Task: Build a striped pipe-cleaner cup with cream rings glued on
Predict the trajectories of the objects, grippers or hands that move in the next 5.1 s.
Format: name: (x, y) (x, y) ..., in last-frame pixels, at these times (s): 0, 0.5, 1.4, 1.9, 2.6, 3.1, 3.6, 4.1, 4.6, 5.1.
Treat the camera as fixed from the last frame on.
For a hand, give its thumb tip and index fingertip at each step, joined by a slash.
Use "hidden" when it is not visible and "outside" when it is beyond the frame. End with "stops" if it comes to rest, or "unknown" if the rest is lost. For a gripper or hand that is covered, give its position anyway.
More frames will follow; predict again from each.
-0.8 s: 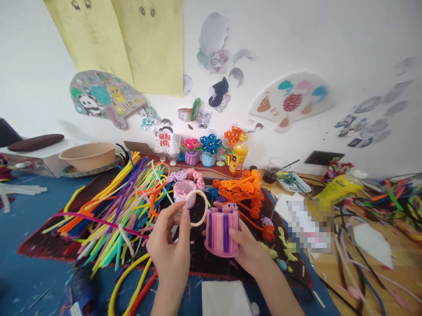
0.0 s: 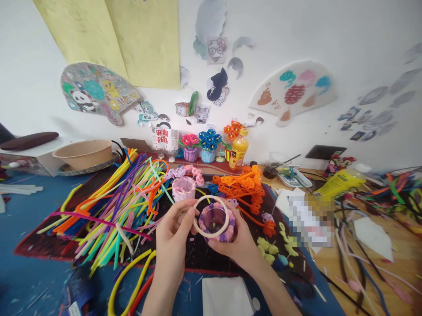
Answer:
cream ring: (211, 217) (216, 224) (218, 222) (221, 215) (215, 210) (215, 212) (212, 217) (212, 214) (211, 219) (213, 215)
left hand: (197, 209)/(196, 204) (203, 213)/(209, 210) (212, 224)/(218, 205) (217, 225)/(219, 197) (212, 218)/(213, 195) (215, 219)/(217, 196) (218, 223)/(218, 197) (210, 219)/(211, 199) (207, 214)/(211, 196) (214, 220)/(217, 199)
right hand: (207, 245)/(216, 202) (206, 244)/(215, 207) (208, 236)/(217, 205) (219, 229)/(221, 199) (212, 236)/(218, 199) (208, 236)/(221, 198) (207, 238)/(220, 199) stops

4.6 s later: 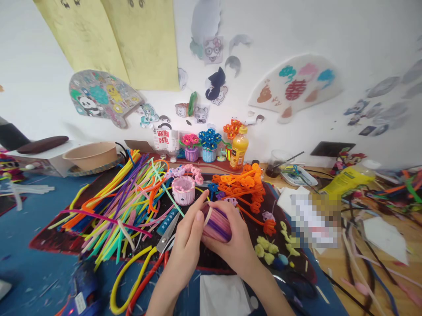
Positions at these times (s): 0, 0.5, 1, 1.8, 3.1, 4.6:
pink and purple striped pipe-cleaner cup: (218, 225) (221, 224) (221, 227) (219, 231) (222, 231) (204, 232)
cream ring: (207, 217) (209, 213) (210, 215) (215, 211) (221, 207) (209, 229)
left hand: (202, 212)/(207, 195) (210, 218)/(214, 198) (210, 221)/(213, 198) (203, 215)/(211, 198) (205, 218)/(210, 204) (194, 249)/(202, 240)
right hand: (202, 235)/(209, 208) (202, 237)/(216, 208) (205, 234)/(208, 210) (223, 220)/(223, 202) (237, 208)/(220, 201) (216, 222)/(223, 241)

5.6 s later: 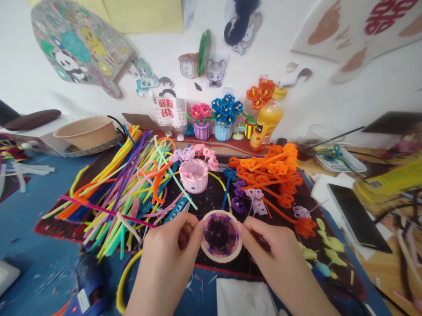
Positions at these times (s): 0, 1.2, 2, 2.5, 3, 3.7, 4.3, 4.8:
left hand: (203, 227)/(197, 239) (201, 242)/(207, 220) (202, 244)/(206, 221) (215, 256)/(211, 218) (216, 255)/(211, 217) (211, 251)/(212, 219) stops
right hand: (236, 226)/(257, 253) (231, 253)/(225, 218) (233, 253)/(229, 218) (226, 253)/(220, 216) (228, 257)/(221, 217) (232, 253)/(220, 218) (230, 256)/(219, 222) (226, 271)/(225, 213)

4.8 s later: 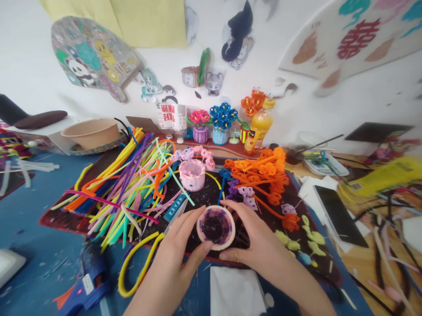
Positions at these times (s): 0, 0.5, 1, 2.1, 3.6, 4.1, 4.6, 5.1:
pink and purple striped pipe-cleaner cup: (216, 227) (217, 223) (227, 208) (209, 253) (235, 306) (233, 284) (206, 233) (207, 235)
cream ring: (216, 227) (219, 215) (232, 178) (206, 218) (210, 253) (211, 246) (200, 223) (207, 230)
left hand: (206, 241)/(206, 210) (195, 241)/(187, 207) (228, 240)/(199, 195) unknown
right hand: (218, 257)/(220, 207) (212, 244)/(218, 210) (226, 240)/(234, 189) outside/(215, 222) (210, 315)/(258, 287) (216, 300)/(256, 283) (203, 253)/(220, 220) (208, 256)/(215, 219)

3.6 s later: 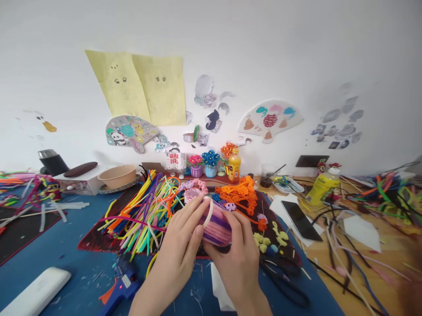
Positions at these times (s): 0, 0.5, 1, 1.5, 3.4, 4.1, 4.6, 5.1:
pink and purple striped pipe-cleaner cup: (217, 226) (217, 224) (207, 226) (208, 235) (207, 239) stops
cream ring: (208, 212) (208, 214) (203, 222) (208, 232) (224, 219) stops
blue hot glue gun: (123, 284) (123, 284) (123, 284) (123, 284) hidden (103, 307) outside outside
left hand: (200, 228)/(209, 202) (201, 231)/(211, 206) (198, 234)/(195, 211) (194, 235)/(194, 227) unknown
right hand: (209, 231)/(222, 213) (211, 230)/(222, 214) (207, 240)/(214, 218) (210, 246)/(213, 223) (221, 233)/(225, 214) (147, 247)/(146, 256) (155, 239)/(144, 242) (152, 250)/(149, 249)

